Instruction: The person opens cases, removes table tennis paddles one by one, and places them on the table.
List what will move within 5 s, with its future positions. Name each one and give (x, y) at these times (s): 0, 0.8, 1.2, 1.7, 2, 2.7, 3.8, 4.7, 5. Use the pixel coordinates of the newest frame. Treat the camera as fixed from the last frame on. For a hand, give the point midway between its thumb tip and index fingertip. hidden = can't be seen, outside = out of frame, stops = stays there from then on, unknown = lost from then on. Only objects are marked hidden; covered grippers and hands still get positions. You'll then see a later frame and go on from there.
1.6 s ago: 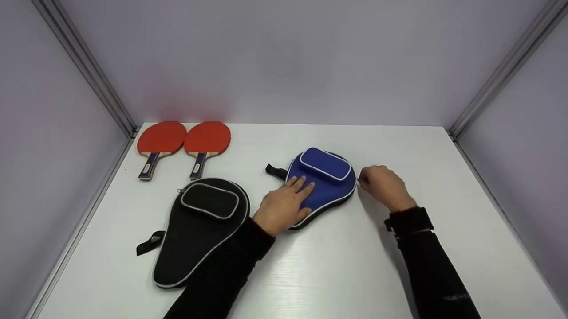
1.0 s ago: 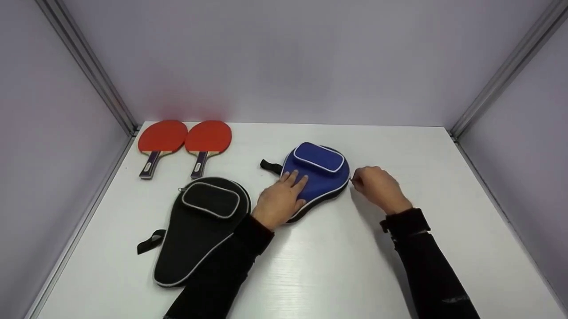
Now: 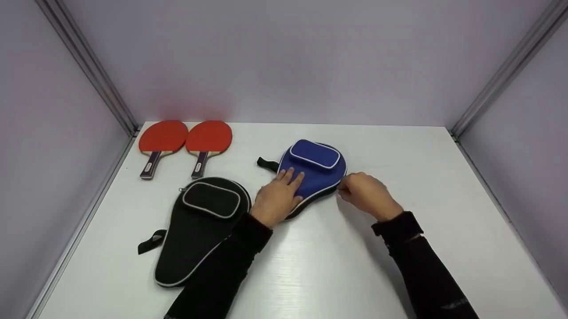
blue paddle case: (307, 176) (308, 177) (309, 182) (309, 188) (308, 187) (303, 184) (286, 167) (289, 171) (291, 175)
left hand: (303, 185) (304, 185) (314, 193) (327, 215) (326, 213) (323, 207) (305, 188) (310, 190) (314, 194)
right hand: (344, 194) (338, 194) (346, 188) (346, 183) (347, 184) (344, 188) (333, 199) (346, 201) (355, 195)

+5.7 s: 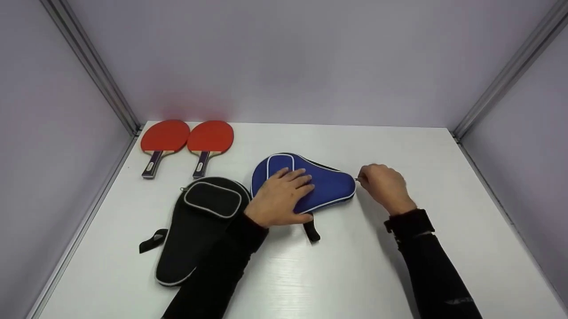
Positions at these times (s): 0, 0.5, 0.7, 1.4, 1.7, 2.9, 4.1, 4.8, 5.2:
left hand: (313, 200) (304, 194) (302, 191) (297, 186) (297, 187) (309, 204) (326, 234) (334, 225) (317, 200)
right hand: (360, 180) (360, 181) (359, 180) (355, 191) (350, 197) (341, 193) (334, 191) (330, 195) (330, 198)

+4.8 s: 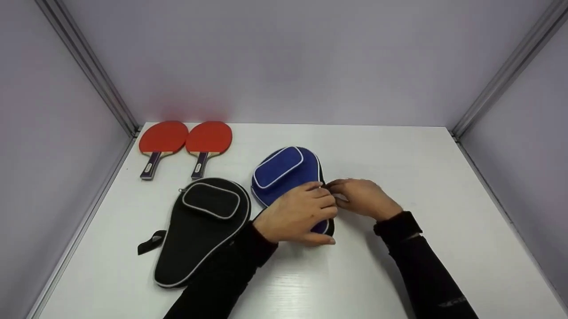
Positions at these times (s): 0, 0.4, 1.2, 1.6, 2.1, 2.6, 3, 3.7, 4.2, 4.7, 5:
black table tennis paddle: hidden hidden (316, 177) (316, 177) (312, 177) (313, 177) (312, 175) (317, 159) (333, 146) (372, 133) (392, 135)
left hand: (331, 225) (314, 201) (297, 184) (286, 186) (280, 195) stops
right hand: (328, 195) (328, 198) (344, 192) (346, 190) (328, 196) (310, 209) (310, 206) (329, 170) (356, 151) (395, 142) (414, 143)

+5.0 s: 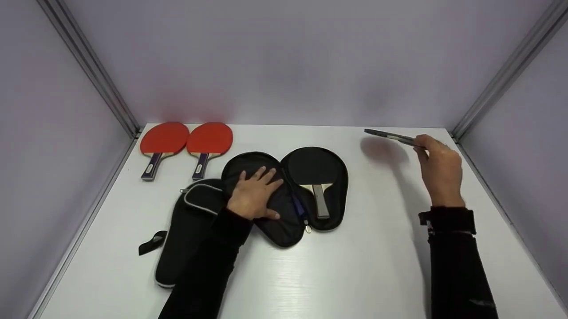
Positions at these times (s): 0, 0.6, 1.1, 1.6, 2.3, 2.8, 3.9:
black table tennis paddle: (392, 136) (424, 138) (431, 142) (433, 141) (430, 143) (426, 149) (426, 148)
right hand: (414, 144) (447, 146) (453, 148) (458, 141) (449, 159) (448, 168) (393, 151)

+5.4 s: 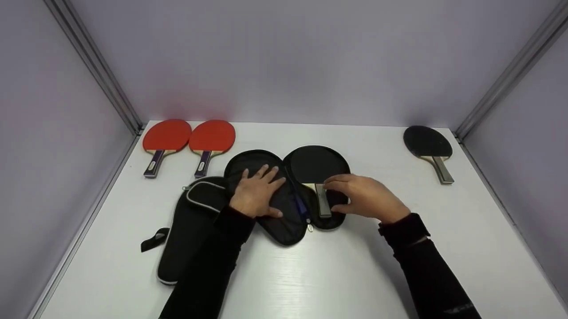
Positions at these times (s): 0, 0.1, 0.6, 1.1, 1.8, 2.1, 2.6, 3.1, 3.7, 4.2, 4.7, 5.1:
black table tennis paddle: (318, 175) (318, 175) (317, 175) (317, 174) (316, 166) (318, 161) (324, 153) (354, 135) (384, 130) (393, 138) (392, 139) (387, 140)
right hand: (330, 197) (328, 201) (323, 209) (322, 207) (323, 193) (326, 181) (344, 161) (374, 146) (405, 141) (412, 145) (406, 149) (396, 157)

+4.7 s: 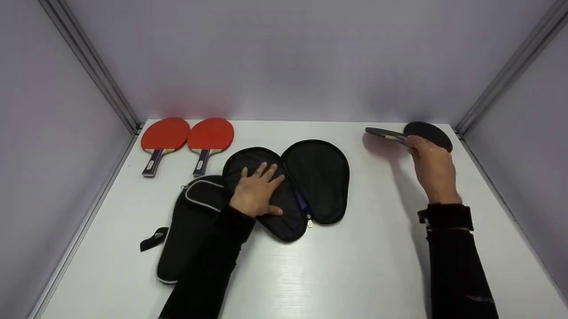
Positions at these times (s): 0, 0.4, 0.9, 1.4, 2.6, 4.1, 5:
black table tennis paddle: (390, 136) (386, 137) (384, 141) stops
right hand: (405, 145) (395, 154) (386, 166) (379, 161) (341, 192) (333, 202) (323, 210)

